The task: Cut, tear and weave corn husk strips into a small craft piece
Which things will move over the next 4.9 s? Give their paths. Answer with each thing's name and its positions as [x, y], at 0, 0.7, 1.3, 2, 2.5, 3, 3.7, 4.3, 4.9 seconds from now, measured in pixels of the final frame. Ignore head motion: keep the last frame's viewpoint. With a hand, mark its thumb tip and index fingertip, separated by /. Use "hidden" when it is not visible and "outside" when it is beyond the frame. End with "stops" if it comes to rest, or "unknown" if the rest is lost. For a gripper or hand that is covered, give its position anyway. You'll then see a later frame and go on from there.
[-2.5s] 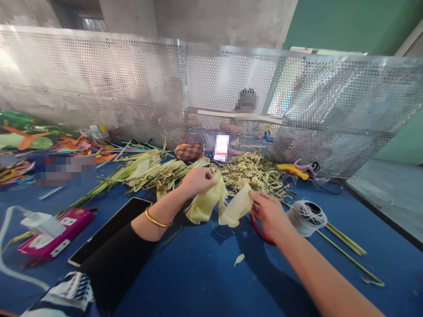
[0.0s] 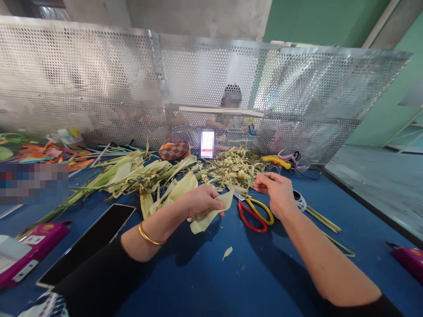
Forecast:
pale corn husk piece: [213, 211] [215, 199] [216, 207] [237, 188] [229, 193] [229, 192] [202, 183] [233, 200] [226, 202]
narrow corn husk strip: hidden hidden hidden hidden hidden hidden [288, 197] [252, 188] [247, 188]
left hand: [228, 207]/[223, 213] [228, 198]/[224, 200] [230, 198]/[227, 204] [223, 181]/[228, 184] [234, 192]/[234, 191] [237, 191]/[235, 204] [211, 175]/[212, 182] [243, 195]/[240, 203] [227, 183]/[222, 191]
right hand: [253, 174]/[256, 179] [243, 178]/[236, 185] [246, 179]/[246, 176] [243, 183]/[240, 188] [234, 187]/[233, 188] [241, 181]/[237, 185] [288, 207]/[285, 218] [237, 186]/[245, 192] [235, 189]/[243, 198]

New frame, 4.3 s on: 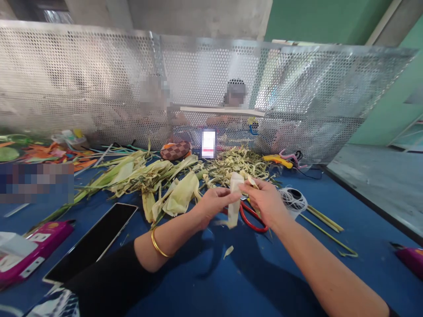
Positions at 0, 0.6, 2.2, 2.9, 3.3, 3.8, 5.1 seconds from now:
pale corn husk piece: [234, 199] [227, 201] [215, 203] [226, 211] [230, 211] stops
narrow corn husk strip: [253, 187] [248, 187] hidden [256, 193] [255, 192] [256, 193] [244, 191]
left hand: [243, 194]/[241, 201] [228, 182]/[223, 190] [239, 195]/[238, 201] [245, 197]/[239, 198] [241, 189]/[237, 195] stops

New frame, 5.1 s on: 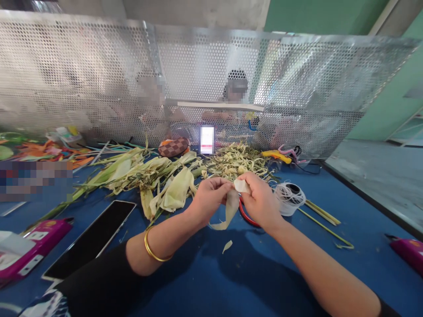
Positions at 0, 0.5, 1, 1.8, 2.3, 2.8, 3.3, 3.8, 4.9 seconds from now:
pale corn husk piece: [231, 205] [203, 190] [203, 189] [222, 194] [224, 189] [226, 199] [228, 185] [231, 197] [236, 190]
narrow corn husk strip: [242, 187] [239, 207] [257, 170] [249, 219] [231, 185] [228, 186] hidden hidden hidden
left hand: [238, 182]/[235, 191] [207, 167]/[207, 172] [210, 166]/[210, 171] [229, 173]/[231, 177] [225, 171]/[219, 183] [225, 171]/[217, 184] [222, 174]/[218, 183] [231, 194]/[221, 204] [231, 194]/[216, 205]
right hand: [241, 188]/[236, 188] [239, 218]/[235, 219] [252, 171]/[245, 166] [228, 187]/[223, 191] [232, 185]/[236, 198] [220, 190]/[221, 197] [231, 187]/[237, 200] [232, 198]/[247, 204] [251, 185]/[265, 195]

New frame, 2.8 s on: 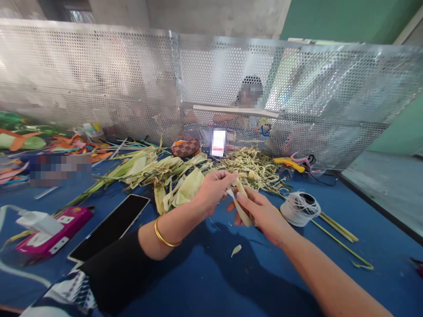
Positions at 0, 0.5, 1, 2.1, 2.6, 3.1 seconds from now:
pale corn husk piece: [239, 203] [241, 189] [243, 200] [248, 194] [248, 170] [257, 188]
left hand: [239, 174]/[230, 186] [236, 177]/[231, 186] [243, 198]/[233, 207] [244, 197]/[228, 207] [240, 180]/[237, 191] [250, 188]/[240, 205]
right hand: [234, 193]/[233, 200] [245, 191]/[249, 204] [244, 201]/[259, 210] [264, 190]/[278, 202] [294, 164]/[286, 171] [265, 175]/[263, 181]

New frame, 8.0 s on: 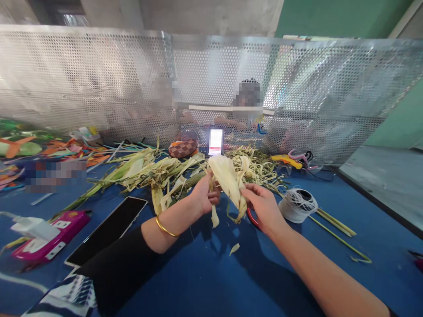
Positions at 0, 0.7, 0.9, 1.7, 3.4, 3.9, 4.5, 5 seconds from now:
large pale green corn husk: [227, 180] [231, 183] [232, 182] [202, 165] [212, 171] [189, 153] [185, 168] [198, 176]
pale corn husk piece: [214, 211] [215, 221] [215, 222] [202, 202] [212, 206] [187, 187] [203, 181] [225, 173]
yellowish corn husk strip: hidden hidden hidden [285, 177] [302, 173] [340, 169] [420, 176] [300, 188]
long whitish corn husk strip: hidden hidden hidden hidden [269, 176] [301, 161] [386, 156] [256, 208]
left hand: [214, 167]/[223, 184] [241, 193]/[239, 186] [243, 194]/[240, 186] [215, 168]/[212, 168] [223, 171]/[219, 173] [205, 158]/[200, 154] [193, 175]/[184, 174] [257, 185]/[255, 189]
right hand: [238, 189]/[239, 190] [245, 182]/[250, 183] [244, 183]/[249, 180] [280, 171]/[280, 172] [281, 168]/[285, 176] [315, 159]/[320, 174] [383, 155]/[387, 185] [276, 185]/[286, 201]

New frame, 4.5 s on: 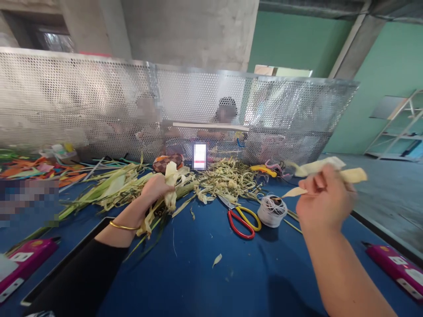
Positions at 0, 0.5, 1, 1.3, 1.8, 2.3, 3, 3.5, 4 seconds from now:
large pale green corn husk: [170, 183] [180, 191] stops
pale corn husk piece: [185, 195] [203, 187] [213, 213] [213, 214] [209, 213] [222, 220] [214, 215] [194, 225] [195, 209]
yellowish corn husk strip: [337, 180] [264, 195] [246, 205] [248, 201] [247, 201] [261, 197] [296, 187] [279, 188] [251, 204]
long whitish corn husk strip: [317, 166] [231, 216] [229, 218] [229, 216] [226, 212] [238, 214] [252, 201] [234, 189] [216, 200]
left hand: [177, 190]/[169, 189] [229, 195]/[229, 199] [234, 224]/[225, 242] [234, 223]/[234, 236] [229, 217]/[230, 228] [237, 232]/[237, 249] [231, 222]/[230, 236] [196, 186]/[199, 197] [221, 205]/[218, 212]
right hand: [315, 166]/[322, 188] [245, 194]/[255, 207] [231, 204]/[238, 214] [233, 201]/[242, 217] [233, 199]/[238, 211] [243, 194]/[248, 200] [273, 180]/[277, 185] [258, 186]/[261, 187] [233, 200]/[234, 204]

